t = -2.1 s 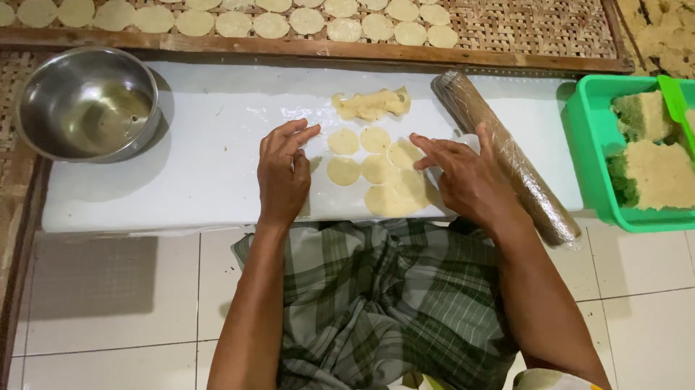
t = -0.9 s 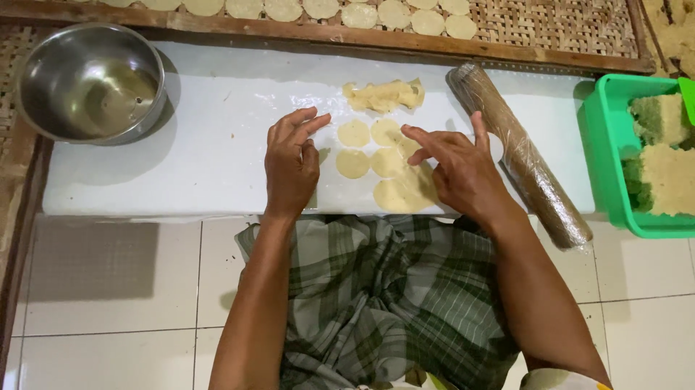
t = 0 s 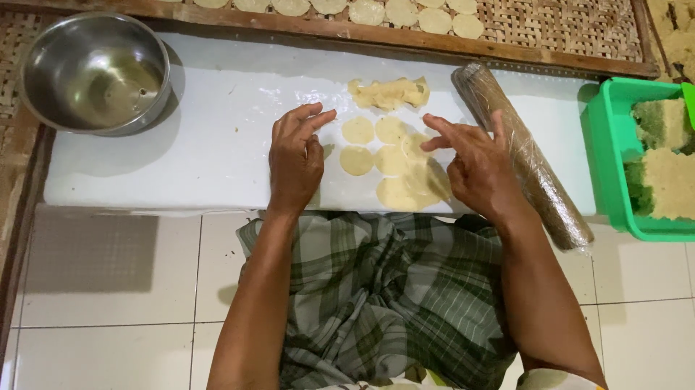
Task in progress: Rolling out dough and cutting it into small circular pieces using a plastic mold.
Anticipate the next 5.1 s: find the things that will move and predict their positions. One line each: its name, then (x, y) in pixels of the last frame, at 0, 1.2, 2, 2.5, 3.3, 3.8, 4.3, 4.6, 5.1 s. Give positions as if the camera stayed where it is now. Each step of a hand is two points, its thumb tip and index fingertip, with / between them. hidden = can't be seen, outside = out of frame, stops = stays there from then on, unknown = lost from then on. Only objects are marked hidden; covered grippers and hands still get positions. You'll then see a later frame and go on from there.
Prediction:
right hand: (454, 162)/(423, 118) (417, 171)/(398, 143) (428, 98)/(423, 60) (418, 96)/(415, 90) (430, 179)/(404, 155) (423, 175)/(407, 150) (419, 177)/(402, 154) (425, 180)/(411, 157) (415, 185)/(405, 170)

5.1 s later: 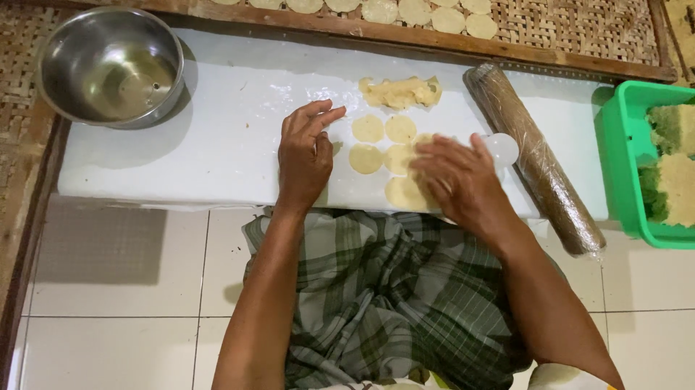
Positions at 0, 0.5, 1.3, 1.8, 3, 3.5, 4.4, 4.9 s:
small strip of scrap dough: (448, 194) (448, 194) (448, 194) (448, 194) (448, 194) (448, 194) (438, 201) (432, 199)
right hand: (422, 183)/(412, 168) (419, 187)/(415, 177) (424, 181)/(414, 162) (413, 184)/(403, 164) (438, 162)/(429, 142) (505, 179)/(505, 158) (445, 215)/(445, 186) (416, 213)/(428, 200)

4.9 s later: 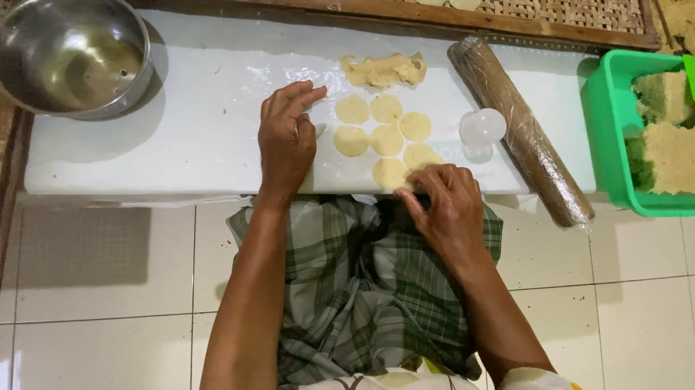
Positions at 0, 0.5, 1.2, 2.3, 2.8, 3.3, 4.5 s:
translucent round plastic mold: (482, 128) (482, 128) (482, 128) (482, 128) (482, 128) (482, 128) (473, 140)
small strip of scrap dough: (419, 178) (431, 177) (458, 169) (469, 146) (449, 165) (452, 94) hidden
right hand: (402, 193)/(414, 178) (426, 193)/(433, 183) (485, 175)/(482, 164) (489, 144)/(484, 135) (462, 173)/(461, 163) (474, 96)/(475, 89) (470, 155)/(462, 120)

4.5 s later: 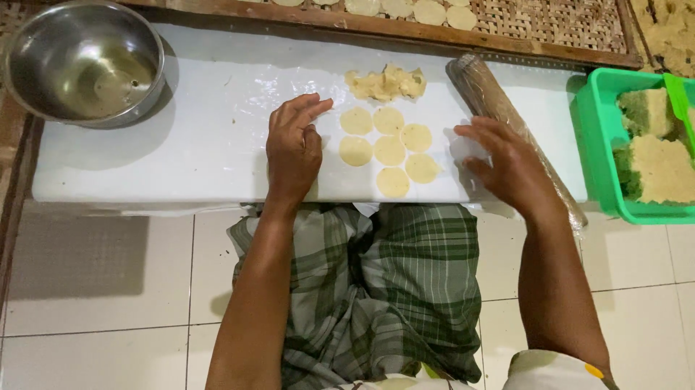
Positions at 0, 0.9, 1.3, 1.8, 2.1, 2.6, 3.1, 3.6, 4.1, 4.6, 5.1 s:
translucent round plastic mold: (469, 151) (420, 167) (422, 166) (467, 155) (484, 148) stops
left hand: (304, 133)/(328, 104) (305, 134)/(328, 105) (306, 134)/(328, 106) (307, 134)/(329, 106) (310, 138)/(335, 107) (313, 133)/(332, 102) (314, 135)/(329, 103) (309, 129)/(330, 98) (312, 132)/(337, 103) (325, 125)/(330, 117) (321, 129)/(332, 119)
right hand: (467, 165)/(460, 131) (425, 184)/(409, 148) (427, 182)/(415, 147) (469, 168)/(471, 128) (487, 179)/(460, 152) (480, 191)/(462, 182) (463, 151)/(468, 144) (413, 88)/(415, 82) (440, 100)/(444, 95) (409, 206)/(406, 177) (405, 192)/(399, 167)

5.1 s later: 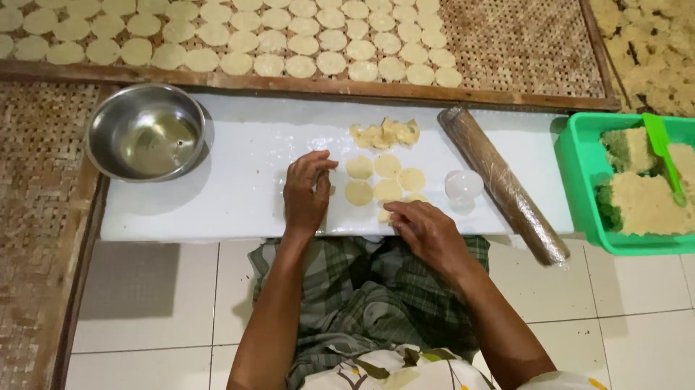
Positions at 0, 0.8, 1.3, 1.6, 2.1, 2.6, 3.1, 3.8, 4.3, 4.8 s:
round dough disc: (387, 214) (456, 116) (507, 55) (490, 67) (485, 82) (482, 74) (484, 83) stops
right hand: (395, 226)/(388, 205) (476, 108)/(470, 91) (530, 43)/(528, 30) (503, 58)/(501, 48) (501, 75)/(499, 67) (498, 67)/(495, 56) (502, 79)/(500, 71) (503, 74)/(499, 69) (503, 74)/(500, 69) (502, 79)/(495, 66)

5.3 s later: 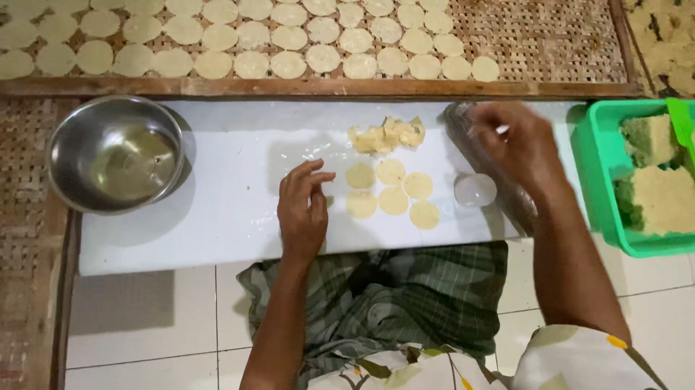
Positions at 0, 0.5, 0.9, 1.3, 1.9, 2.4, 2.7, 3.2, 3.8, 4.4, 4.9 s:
round dough disc: (424, 214) (413, 228) (419, 222) (429, 216) (495, 64) (478, 43) (477, 47) (478, 45) (478, 52) stops
right hand: (481, 130)/(476, 114) (408, 230)/(415, 216) (420, 219)/(414, 194) (439, 204)/(432, 185) (512, 57)/(511, 41) (495, 42)/(496, 28) (497, 48)/(497, 36) (500, 47)/(493, 34) (437, 173)/(433, 158) (419, 199)/(412, 178) (420, 197)/(413, 177)

